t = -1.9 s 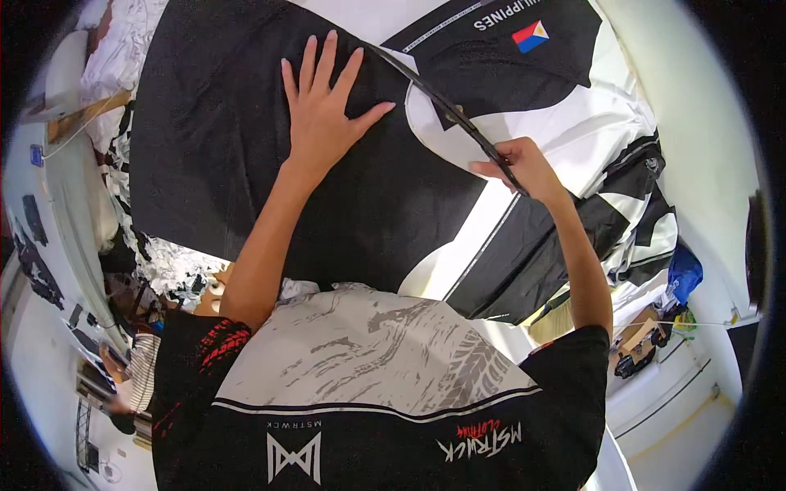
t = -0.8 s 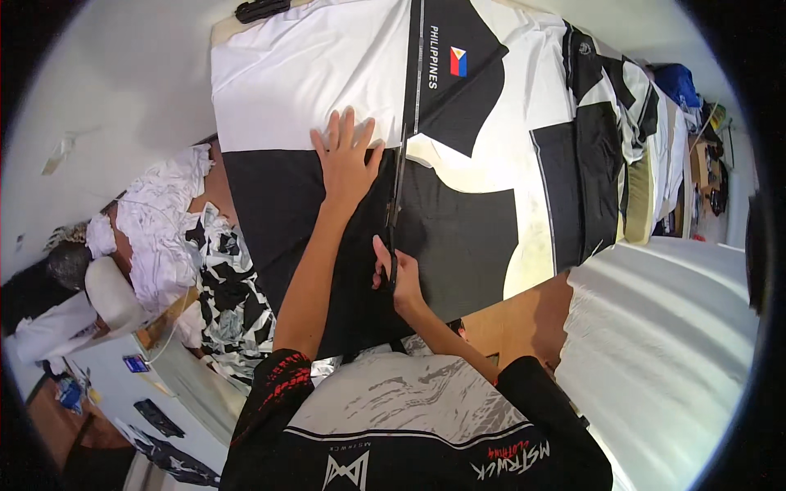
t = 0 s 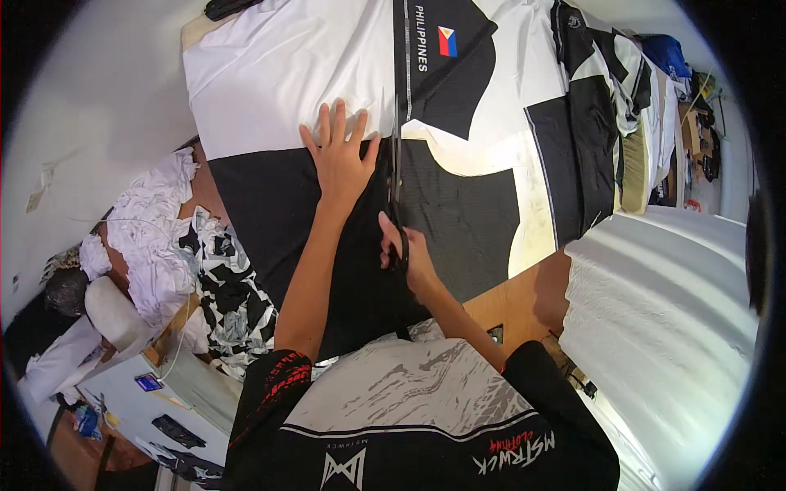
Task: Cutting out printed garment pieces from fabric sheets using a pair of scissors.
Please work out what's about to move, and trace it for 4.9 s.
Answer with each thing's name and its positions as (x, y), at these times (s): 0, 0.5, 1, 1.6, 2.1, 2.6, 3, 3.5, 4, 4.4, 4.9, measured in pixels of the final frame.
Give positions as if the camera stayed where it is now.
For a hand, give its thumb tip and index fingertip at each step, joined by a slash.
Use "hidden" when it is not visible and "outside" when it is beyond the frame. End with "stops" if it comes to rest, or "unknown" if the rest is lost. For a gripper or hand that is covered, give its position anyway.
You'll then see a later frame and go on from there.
large black scissors: (395, 196) (398, 182) (399, 147) (401, 144) (402, 125) (405, 103) (402, 96) (406, 122) (494, 138) (507, 93) (514, 143)
large black and white garment panel: (329, 162) (329, 162) (329, 162) (329, 162) (329, 162) (329, 162) (329, 162) (329, 162) (331, 169) (349, 199) (371, 242)
black sleeve piece with Philippines flag print: (446, 54) (446, 54) (446, 54) (446, 54) (446, 54) (446, 54) (446, 54) (446, 54) (438, 52) (434, 78) (440, 127)
right hand: (380, 217)/(389, 246) (381, 206)/(392, 232) (389, 163)/(394, 195) (390, 161)/(398, 189) (387, 136)/(399, 164) (392, 113)/(398, 143) (387, 103)/(395, 131) (398, 132)/(402, 166) (473, 182)/(478, 196) (501, 128)/(510, 122) (499, 182)/(504, 182)

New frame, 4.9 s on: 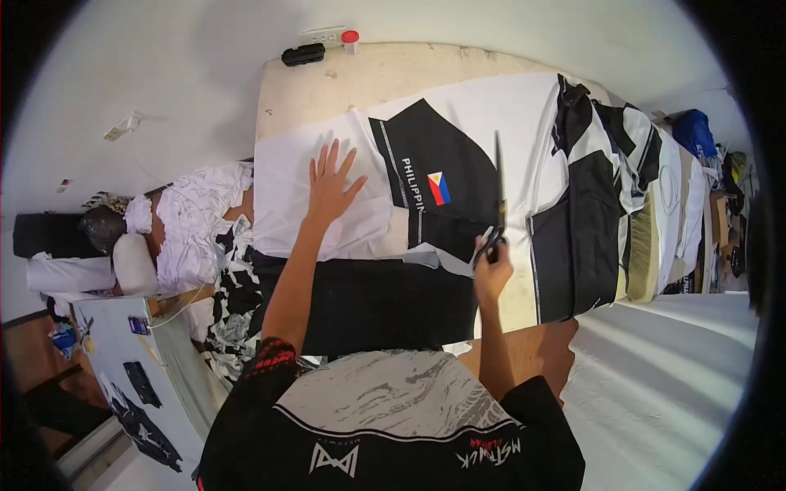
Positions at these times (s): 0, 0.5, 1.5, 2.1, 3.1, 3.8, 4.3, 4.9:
large black scissors: (501, 209) (421, 282) (413, 307) (397, 280) (396, 266) (392, 245) (389, 230) (382, 211)
large black and white garment panel: (350, 260) (326, 263) stops
left hand: (358, 180)/(344, 151) (357, 198)/(334, 167) (365, 214)/(375, 198) (363, 200)/(363, 176) stops
right hand: (480, 242)/(487, 244) (414, 322)/(421, 332) (411, 348)/(415, 355) (391, 304)/(395, 319) (389, 287)/(400, 306) (384, 263)/(398, 283) (379, 252)/(394, 271) (371, 229)/(386, 248)

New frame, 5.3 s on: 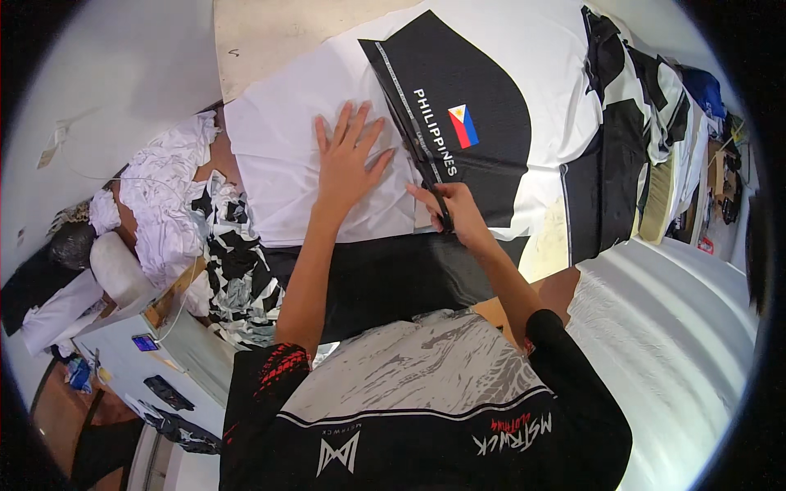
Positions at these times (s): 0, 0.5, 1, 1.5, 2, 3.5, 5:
large black scissors: (422, 164) (409, 147) (405, 124) (429, 101) (515, 238) (557, 207) (502, 263)
large black and white garment panel: (349, 241) (349, 241) (349, 241) (353, 229) (361, 202) (349, 381) hidden
left hand: (388, 153)/(383, 122) (388, 154)/(380, 124) (386, 155)/(380, 122) (378, 141)/(371, 112) (362, 133)/(354, 98) (268, 395)/(255, 394) (477, 215)/(481, 188)
right hand: (411, 190)/(431, 210) (400, 165)/(424, 186) (395, 141)/(419, 163) (430, 154)/(444, 181) (491, 273)/(493, 286) (546, 238)/(550, 235) (495, 297)/(488, 305)

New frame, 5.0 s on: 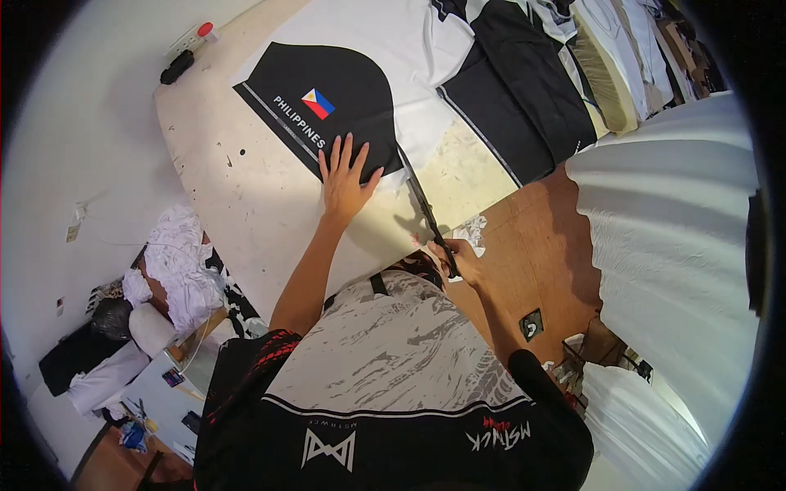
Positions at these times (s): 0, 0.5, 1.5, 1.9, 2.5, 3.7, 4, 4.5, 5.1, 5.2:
large black scissors: (426, 209) (424, 219) (415, 209) (412, 202) (406, 192) (406, 165) (409, 158) (415, 141) (413, 116) (412, 113)
left hand: (378, 171)/(367, 146) (379, 171)/(369, 146) (381, 171)/(370, 147) (360, 161)/(358, 143) (365, 163)/(361, 148) (372, 167)/(367, 155) (373, 168)/(369, 158) (371, 167)/(366, 157) (363, 169)/(358, 155) (361, 168)/(357, 155)
right hand: (428, 244)/(435, 259) (422, 253)/(432, 271) (407, 240)/(414, 260) (404, 234)/(413, 256) (399, 219)/(405, 247) (400, 189)/(407, 219) (405, 180)/(416, 210) (410, 164)/(426, 191) (414, 144)/(436, 163) (414, 142)/(436, 159)

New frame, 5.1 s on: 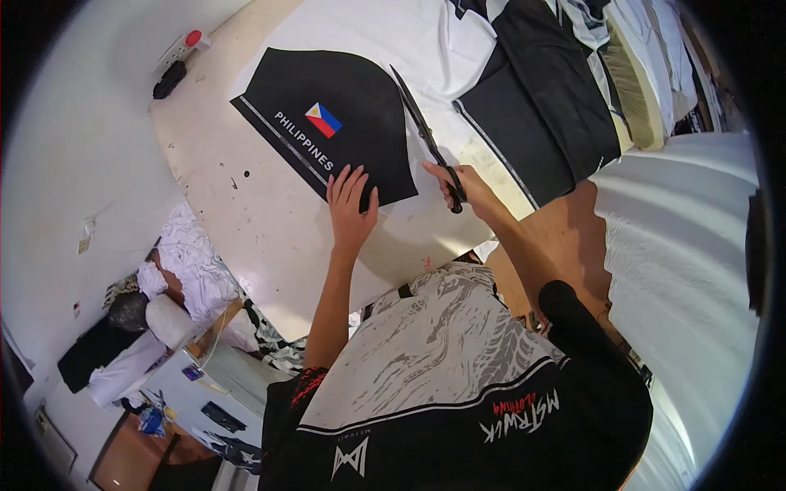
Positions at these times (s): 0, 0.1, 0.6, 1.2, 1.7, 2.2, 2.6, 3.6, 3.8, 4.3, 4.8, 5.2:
large black scissors: (425, 135) (424, 131) (424, 116) (429, 102) (439, 116) (424, 106) (428, 102) (410, 67) (395, 57) (370, 53) (356, 55) (346, 59)
left hand: (372, 191)/(367, 176) (370, 190)/(366, 177) (406, 133)/(401, 121) (416, 137)/(411, 125) stops
right hand: (426, 168)/(448, 187) (426, 164)/(449, 182) (434, 148)/(455, 162) (445, 127)/(469, 139) (456, 144)/(477, 158) (437, 138)/(459, 149) (444, 131)/(469, 140) (436, 83)/(461, 87) (423, 69)/(449, 73) (396, 65)/(429, 64) (374, 69)/(406, 69) (361, 74)/(394, 75)

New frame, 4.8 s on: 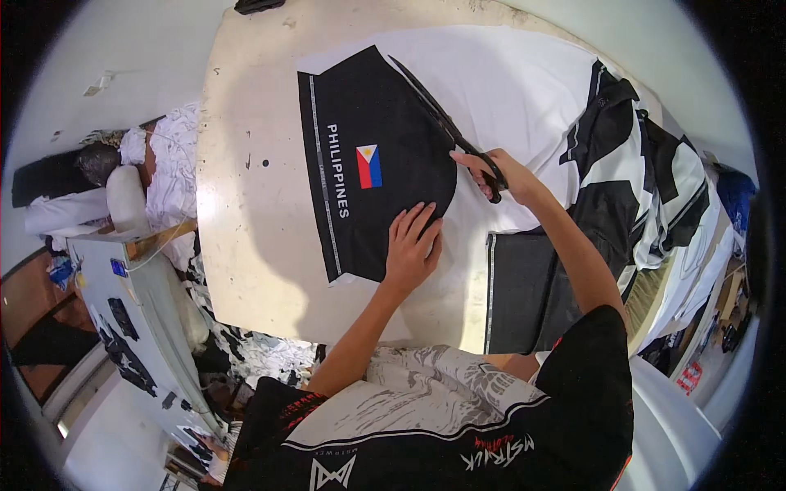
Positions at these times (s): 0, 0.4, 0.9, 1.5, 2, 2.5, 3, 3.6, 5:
large black scissors: (451, 129) (438, 126) (420, 119) (410, 111) (408, 94) (462, 144) (444, 297) (390, 346) (467, 280)
black sleeve piece with Philippines flag print: (375, 166) (375, 166) (375, 166) (375, 166) (375, 166) (374, 167) (309, 231) (223, 357) hidden
left hand: (437, 237)/(440, 222) (437, 238)/(442, 224) (440, 239)/(443, 225) (441, 239)/(443, 225) (441, 237)/(443, 224) (362, 216)/(348, 188) (304, 275)/(291, 257) (268, 302)/(259, 294) (435, 238)/(438, 208)
right hand: (456, 158)/(483, 178) (441, 155)/(468, 176) (420, 146)/(444, 172) (409, 134)/(434, 161) (404, 117)/(432, 139) (464, 188)/(470, 219) (434, 323)/(437, 340) (381, 372)/(388, 378) (456, 312)/(461, 324)

